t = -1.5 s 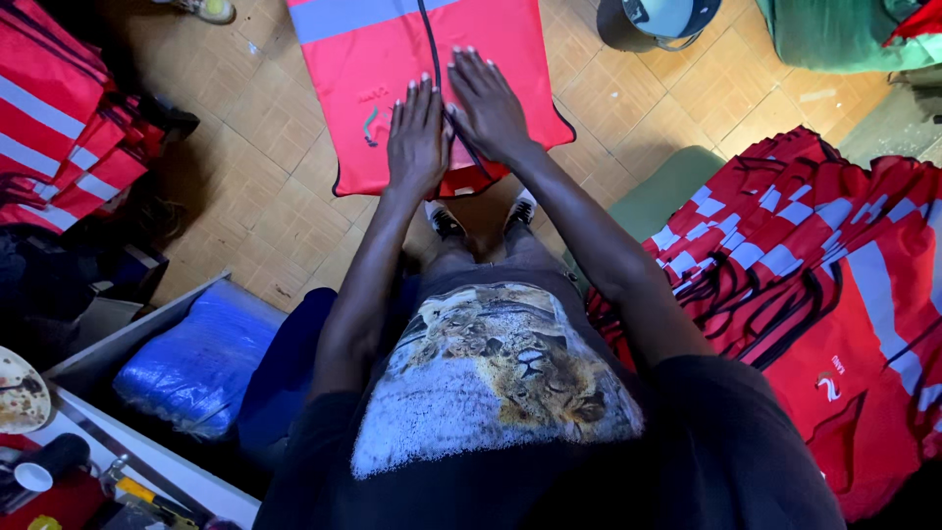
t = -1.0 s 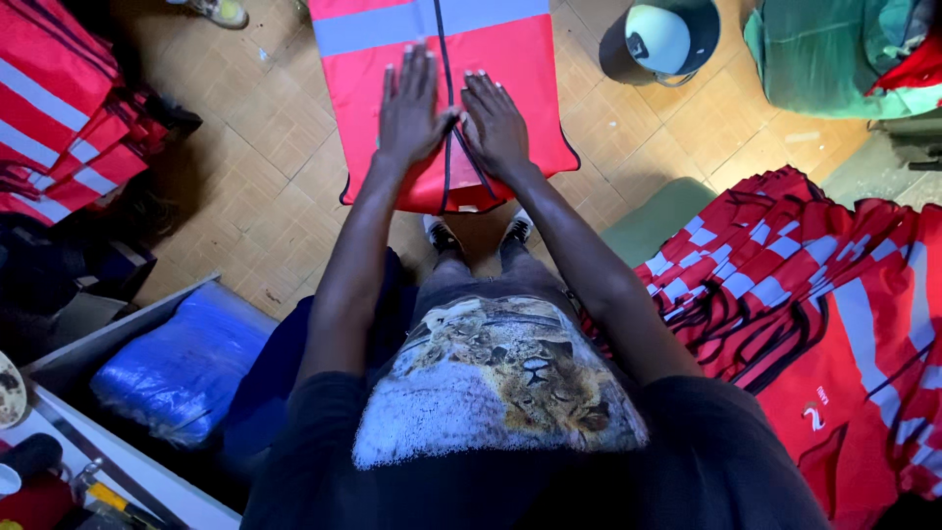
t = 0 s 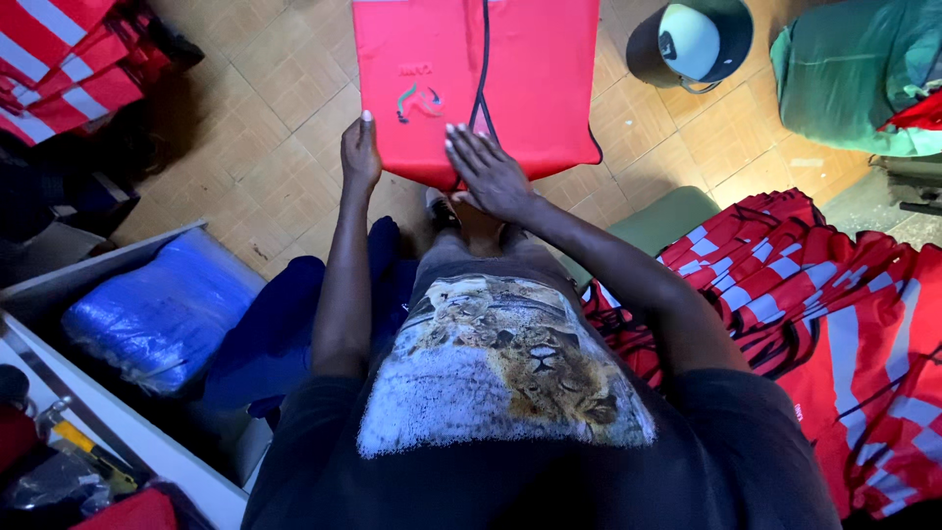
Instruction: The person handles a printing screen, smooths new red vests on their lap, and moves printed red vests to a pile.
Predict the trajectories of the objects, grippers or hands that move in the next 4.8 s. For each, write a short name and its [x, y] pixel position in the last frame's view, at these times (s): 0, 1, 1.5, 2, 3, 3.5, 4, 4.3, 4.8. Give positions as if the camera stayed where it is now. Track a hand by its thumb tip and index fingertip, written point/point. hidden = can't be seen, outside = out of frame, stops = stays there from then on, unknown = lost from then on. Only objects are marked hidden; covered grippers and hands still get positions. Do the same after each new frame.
red vest with reflective stripes: [477, 66] [524, 64] [573, 65] [599, 70] [476, 61] outside outside hidden hidden
red vest with reflective stripes: hidden hidden hidden hidden hidden hidden [696, 41] [547, 48] [409, 61]
left hand: [367, 114]/[378, 143] [494, 141]/[498, 125] [516, 149]/[522, 128] [515, 146]/[517, 126] [502, 147]/[499, 129] [530, 152]/[526, 151] [555, 165]/[562, 157] [566, 171]/[568, 139] [462, 181]/[462, 158]
right hand: [445, 196]/[443, 144] [490, 94]/[504, 32] [518, 138]/[561, 98] [554, 88]/[604, 40] [543, 144]/[557, 115] [560, 147]/[555, 138] [597, 156]/[587, 144] [597, 143]/[588, 131] [464, 196]/[455, 157]

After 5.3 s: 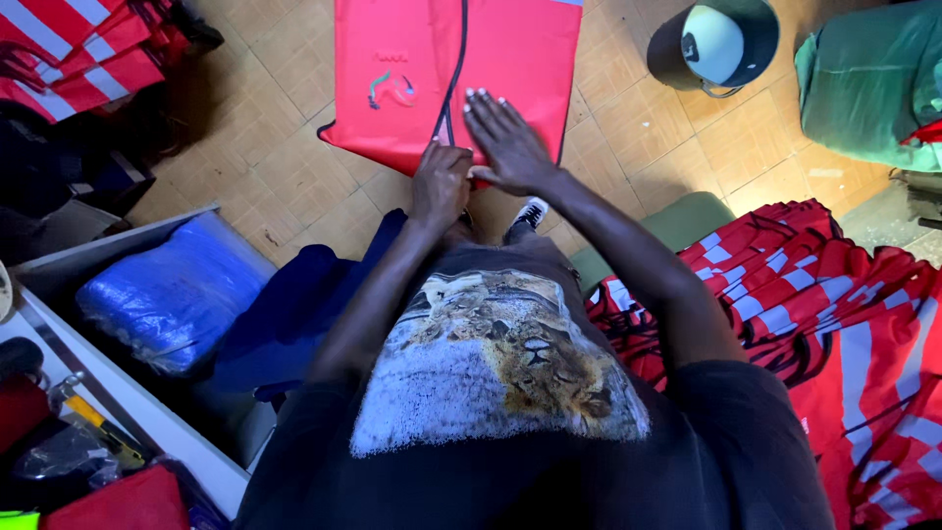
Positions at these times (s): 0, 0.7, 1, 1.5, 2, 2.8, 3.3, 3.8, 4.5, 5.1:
red vest with reflective stripes: [456, 59] [491, 59] [497, 67] [505, 65] [510, 68] [520, 75] [515, 61] [519, 61] [519, 72] [312, 34]
left hand: [467, 178]/[473, 162] [484, 177]/[486, 175] [497, 175]/[497, 175] [507, 167]/[510, 154] [510, 165]/[514, 155] [445, 175]/[441, 147] [461, 132]/[426, 83] [455, 129]/[387, 53] [445, 156]/[396, 104] [433, 142]/[446, 123]
right hand: [463, 175]/[462, 108] [475, 171]/[460, 114] [542, 64]/[581, 12] [521, 126]/[566, 77] [512, 112]/[544, 51] [474, 117]/[493, 44] [475, 123]/[499, 67] [519, 109]/[551, 66] [510, 167]/[538, 110] [476, 199]/[475, 185]

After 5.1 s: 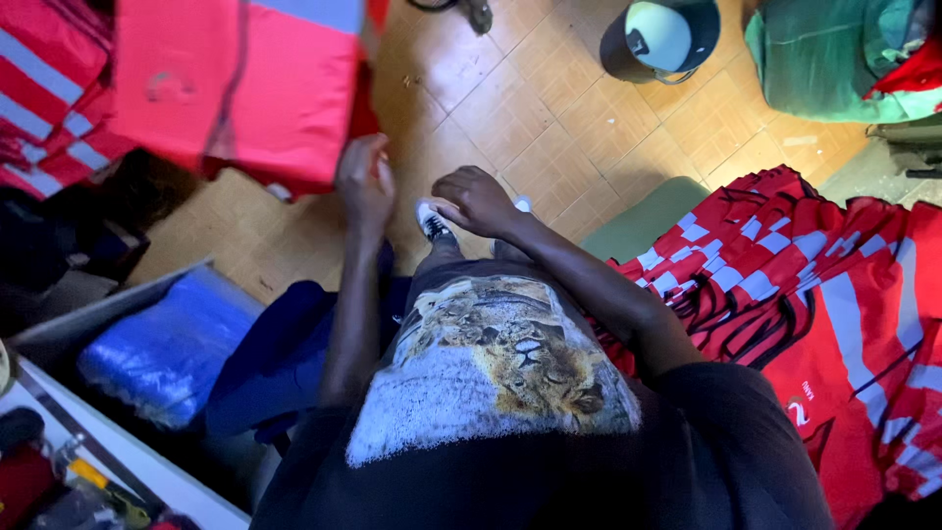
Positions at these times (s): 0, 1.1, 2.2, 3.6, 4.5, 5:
red vest with reflective stripes: hidden [559, 38] [470, 78] [456, 72] [453, 60] [456, 62]
left hand: [381, 159]/[389, 139] [529, 161]/[537, 152] [519, 176]/[514, 180] [492, 149]/[494, 132] [581, 124]/[574, 63] [519, 168]/[516, 125]
right hand: [431, 208]/[430, 195] [569, 150]/[562, 141] [478, 131]/[499, 64] [520, 73]/[539, 33] [576, 100]/[561, 112] [539, 130]/[530, 111]

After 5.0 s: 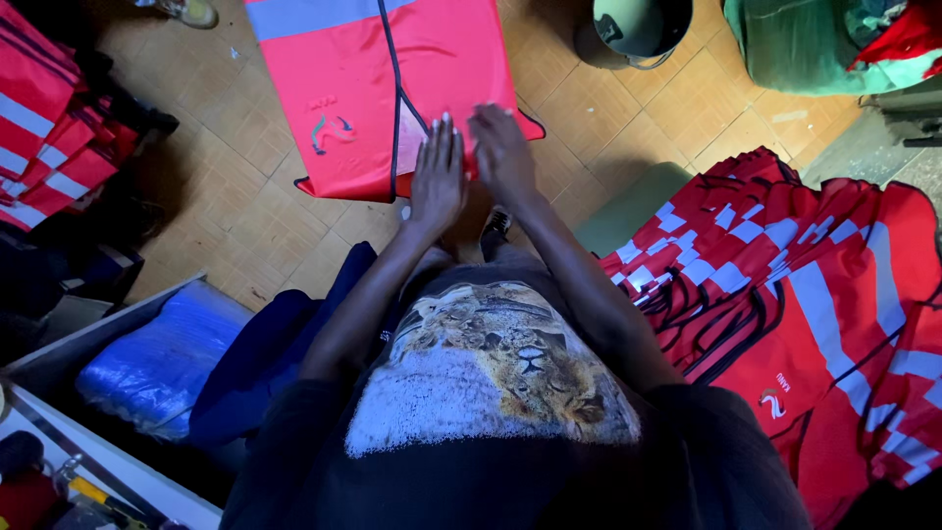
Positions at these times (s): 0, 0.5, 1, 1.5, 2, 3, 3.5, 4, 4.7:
red vest with reflective stripes: [390, 77] [393, 86] [394, 88] [395, 90] [395, 92] [406, 84] [408, 81] [408, 83] [401, 76]
left hand: [469, 176]/[460, 134] [468, 214]/[456, 174] [455, 198]/[457, 159] [405, 212]/[383, 172] [379, 204]/[339, 167] [461, 168]/[453, 127] [462, 144]/[454, 136] [428, 131]/[431, 138] [436, 144]/[443, 129]
right hand: [480, 139]/[469, 121] [437, 185]/[434, 149] [428, 79]/[446, 22] [394, 172]/[398, 124] [388, 192]/[377, 172] [448, 120]/[450, 88] [484, 149]/[506, 98] [431, 122]/[407, 73] [475, 81]/[518, 34]

